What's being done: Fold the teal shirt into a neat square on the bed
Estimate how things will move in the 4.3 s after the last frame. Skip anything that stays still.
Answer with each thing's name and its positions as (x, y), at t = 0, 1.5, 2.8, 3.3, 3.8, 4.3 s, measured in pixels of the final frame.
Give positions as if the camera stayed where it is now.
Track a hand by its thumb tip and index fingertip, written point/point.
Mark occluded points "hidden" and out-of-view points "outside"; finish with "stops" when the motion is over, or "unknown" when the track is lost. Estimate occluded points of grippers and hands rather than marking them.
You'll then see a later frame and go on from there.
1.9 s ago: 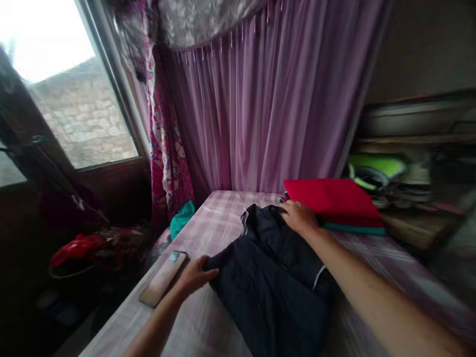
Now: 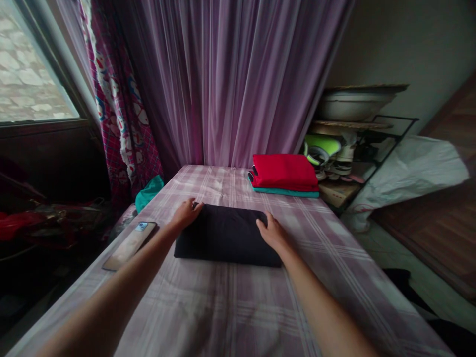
navy shirt with white trim: (229, 235) (228, 238) (283, 209) stops
gold smartphone: (130, 245) (130, 245) (135, 239) (135, 240) (161, 227) (170, 228)
left hand: (202, 205)/(195, 201) (196, 226)/(192, 216) (148, 238)/(135, 234) (148, 241)/(137, 238) (150, 219)/(171, 215) (160, 220)/(181, 219)
right hand: (260, 219)/(263, 212) (258, 231)/(265, 218) (279, 233)/(275, 228) (279, 235)/(275, 230) stops

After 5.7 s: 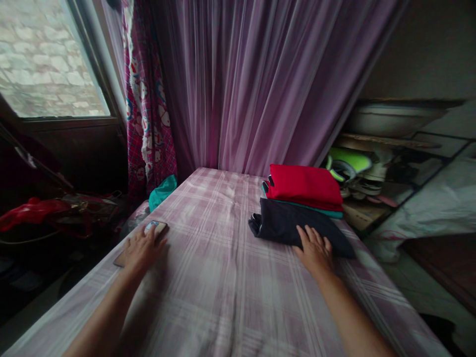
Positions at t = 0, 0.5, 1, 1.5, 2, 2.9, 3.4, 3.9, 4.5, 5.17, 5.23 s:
navy shirt with white trim: (299, 226) (272, 261) (274, 257) (270, 270) (270, 265) (232, 210) (236, 154) (231, 185) stops
red and black track jacket: (305, 180) (305, 180) (305, 180) (305, 180) (305, 180) (305, 180) (305, 180) (303, 181) (279, 233) (287, 267) (286, 270)
left hand: (165, 237)/(154, 225) (200, 234)/(202, 228) (197, 234)/(200, 229) (194, 231)/(195, 226) (191, 229)/(193, 226) (176, 224)/(178, 222) (176, 223)/(178, 223) (181, 225)/(181, 223) stops
right hand: (299, 242)/(297, 228) (275, 236)/(272, 232) (275, 227)/(276, 219) (260, 228)/(264, 242) (262, 229)/(265, 227) (240, 211)/(245, 214) (230, 148)/(228, 141) (272, 185)/(278, 176) (268, 201)/(269, 205) (273, 219)/(273, 214) (274, 222)/(273, 212)

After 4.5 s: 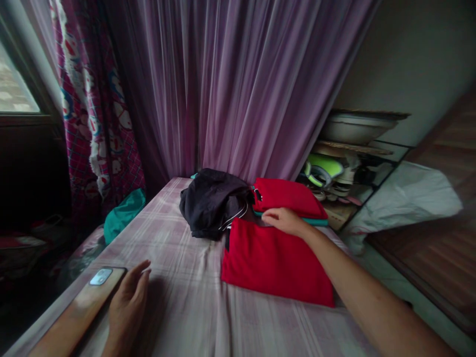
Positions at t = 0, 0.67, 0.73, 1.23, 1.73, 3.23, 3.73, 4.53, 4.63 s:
red and black track jacket: (275, 260) (291, 308) (290, 311) (277, 282) hidden (209, 226) stops
red and black track jacket: (289, 196) (289, 196) (289, 196) (289, 196) (289, 196) (272, 289) (313, 331) (218, 139) (212, 174)
right hand: (260, 222)/(260, 224) (267, 243)/(265, 235) (267, 245)/(264, 230) (253, 210)/(265, 212) unknown

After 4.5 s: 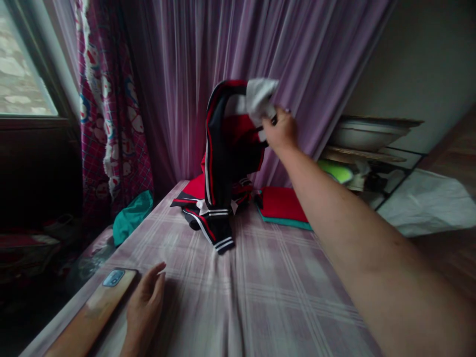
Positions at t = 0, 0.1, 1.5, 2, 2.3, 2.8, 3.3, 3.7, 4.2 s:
red and black track jacket: (234, 144) (226, 177) (249, 208) stops
red and black track jacket: (283, 203) (283, 203) (297, 296) (310, 317) (306, 305) (233, 147) (213, 193) stops
teal shirt: (286, 222) (286, 222) (286, 222) (286, 222) (286, 222) (286, 222) (286, 222) (308, 207) (309, 209)
right hand: (263, 123)/(266, 119) (239, 170)/(238, 166) (281, 261)/(286, 264) (276, 270)/(271, 251) (284, 264)/(295, 267) (255, 116)/(257, 128) (269, 212)/(267, 207) (285, 221)/(284, 216) (292, 220)/(289, 219)

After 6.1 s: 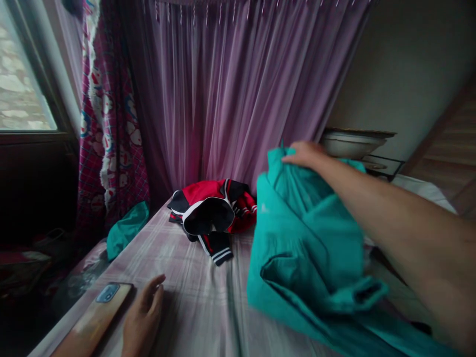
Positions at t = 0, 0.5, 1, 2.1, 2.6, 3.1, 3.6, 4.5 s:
teal shirt: (312, 248) (214, 198) (219, 214) stops
left hand: (162, 288)/(163, 280) (161, 289)/(162, 280) (161, 287)/(161, 280) (175, 306)/(174, 289) (172, 316)/(176, 312) (173, 317)/(176, 318) (172, 317)/(176, 313) (188, 258)/(190, 260)
right hand: (281, 159)/(291, 155) (215, 212)/(209, 207) (252, 277)/(242, 260) (299, 297)/(289, 294) (306, 318)/(295, 313) (308, 322)/(298, 320) stops

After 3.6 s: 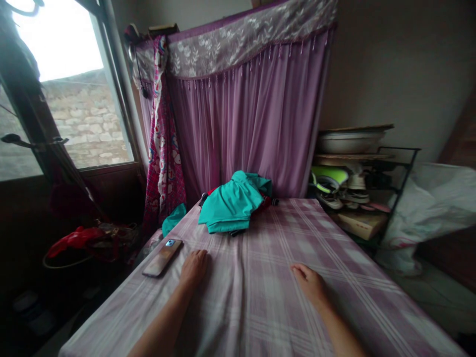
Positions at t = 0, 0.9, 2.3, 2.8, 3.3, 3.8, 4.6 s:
teal shirt: (233, 202) (233, 202) (233, 202) (292, 250) (353, 302) (356, 275) (281, 264)
left hand: (205, 255)/(207, 257) (213, 226)/(215, 229) (248, 242)/(249, 223) (254, 235)/(262, 216) (269, 244)/(276, 236) (263, 223)/(268, 220) unknown
right hand: (296, 269)/(290, 270) (295, 270)/(289, 270) (374, 241)/(385, 227) (297, 254)/(293, 255) (385, 258)/(378, 255) (408, 239)/(397, 235) (341, 235)/(339, 239)

